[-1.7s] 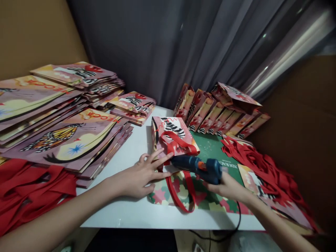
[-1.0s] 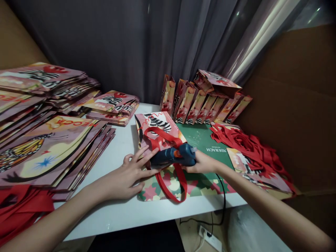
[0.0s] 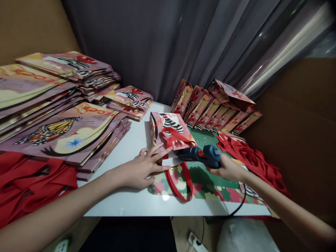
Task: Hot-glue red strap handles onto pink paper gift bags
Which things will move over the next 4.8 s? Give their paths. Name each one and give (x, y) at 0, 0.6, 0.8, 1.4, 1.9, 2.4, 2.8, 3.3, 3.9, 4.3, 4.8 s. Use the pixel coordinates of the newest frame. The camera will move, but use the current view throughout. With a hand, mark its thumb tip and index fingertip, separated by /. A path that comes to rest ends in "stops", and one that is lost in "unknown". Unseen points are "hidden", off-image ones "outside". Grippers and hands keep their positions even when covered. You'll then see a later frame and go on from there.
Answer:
blue hot glue gun: (202, 155) (207, 156) (206, 157) (207, 159) (203, 159) (208, 157) (220, 162) (214, 161) (234, 172) (213, 165) (228, 167)
right hand: (210, 172)/(214, 168) (214, 170)/(218, 169) (213, 170)/(214, 170) (206, 175)/(215, 176) (201, 176)/(207, 178) (208, 173)/(212, 172) (212, 178)/(223, 181) (207, 177)/(218, 179) (225, 186)/(237, 190) (203, 181)/(211, 180) (220, 183)/(231, 185)

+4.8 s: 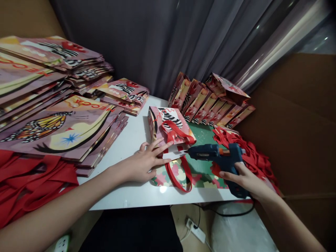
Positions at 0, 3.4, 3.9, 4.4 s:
blue hot glue gun: (225, 158) (218, 156) stops

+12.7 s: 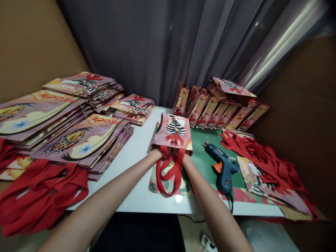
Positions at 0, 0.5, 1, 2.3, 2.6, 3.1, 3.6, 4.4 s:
pink zebra-print gift bag with red handles: (173, 134) (172, 132) (171, 133) (168, 134) (168, 133) (169, 136) (166, 136) (168, 139)
right hand: (168, 141)/(170, 138) (172, 154)/(170, 155) (170, 154)/(169, 147) (188, 160)/(181, 159) (190, 152)/(186, 153) (195, 154)/(190, 160) (190, 152)/(183, 156) (177, 154)/(174, 162)

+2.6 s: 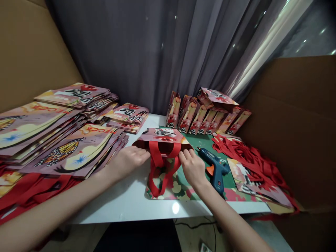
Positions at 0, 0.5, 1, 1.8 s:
left hand: (143, 153)/(146, 159) (141, 155)/(147, 162) (144, 156)/(145, 163) (152, 161)/(160, 162)
right hand: (184, 157)/(180, 158) (188, 159)/(184, 164) (184, 157)/(178, 161) (172, 159)/(169, 167)

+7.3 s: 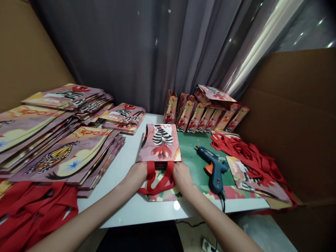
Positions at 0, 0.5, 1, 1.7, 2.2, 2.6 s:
pink zebra-print gift bag with red handles: (160, 145) (162, 142) (163, 152) (163, 149) (163, 151) (153, 151)
right hand: (175, 169)/(172, 171) (182, 162)/(176, 159) (195, 167)/(195, 157) (194, 167)/(194, 158) (189, 168)/(188, 162) (185, 170)/(184, 164)

